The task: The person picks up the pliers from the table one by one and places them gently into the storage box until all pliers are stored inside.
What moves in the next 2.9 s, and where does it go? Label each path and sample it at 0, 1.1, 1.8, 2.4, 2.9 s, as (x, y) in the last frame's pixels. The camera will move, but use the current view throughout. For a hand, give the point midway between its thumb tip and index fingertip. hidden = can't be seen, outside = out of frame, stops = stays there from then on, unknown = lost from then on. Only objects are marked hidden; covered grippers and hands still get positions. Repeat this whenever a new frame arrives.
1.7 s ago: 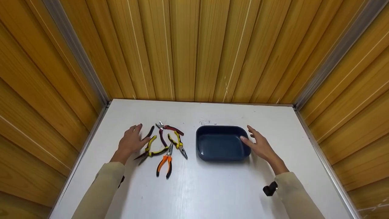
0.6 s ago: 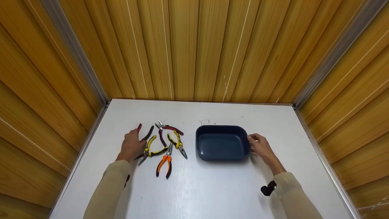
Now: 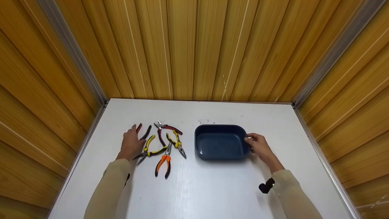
red and black combination pliers: (142, 134) (140, 138) (139, 136) (146, 134) (163, 131)
left hand: (143, 134) (142, 142) (142, 140) (150, 137) (165, 136)

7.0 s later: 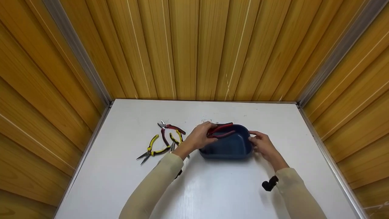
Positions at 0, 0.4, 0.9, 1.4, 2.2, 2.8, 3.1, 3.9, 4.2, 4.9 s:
red and black combination pliers: (217, 131) (218, 134) (217, 140) (219, 144) (221, 147) (220, 149) stops
left hand: (221, 135) (221, 138) (221, 142) (221, 146) (220, 150) (221, 151) (221, 150) (221, 149) (219, 147) (208, 140)

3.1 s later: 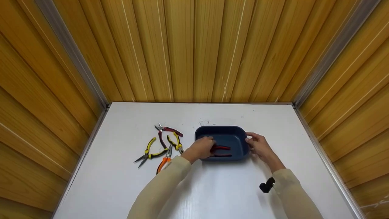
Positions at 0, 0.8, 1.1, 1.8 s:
left hand: (218, 152) (219, 151) (216, 149) (205, 142)

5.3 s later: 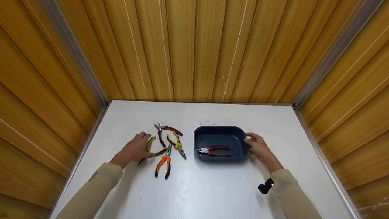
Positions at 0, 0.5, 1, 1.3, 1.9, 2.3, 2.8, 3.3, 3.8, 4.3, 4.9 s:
yellow and black needle-nose pliers: (150, 151) (150, 151) (150, 151) (150, 151) (149, 150) (149, 149) (147, 148) (145, 148) (145, 143) (150, 142) (159, 143)
left hand: (156, 147) (156, 151) (154, 155) (153, 156) (152, 155) (152, 155) (149, 153) (149, 152) (148, 147) (154, 145) (163, 146)

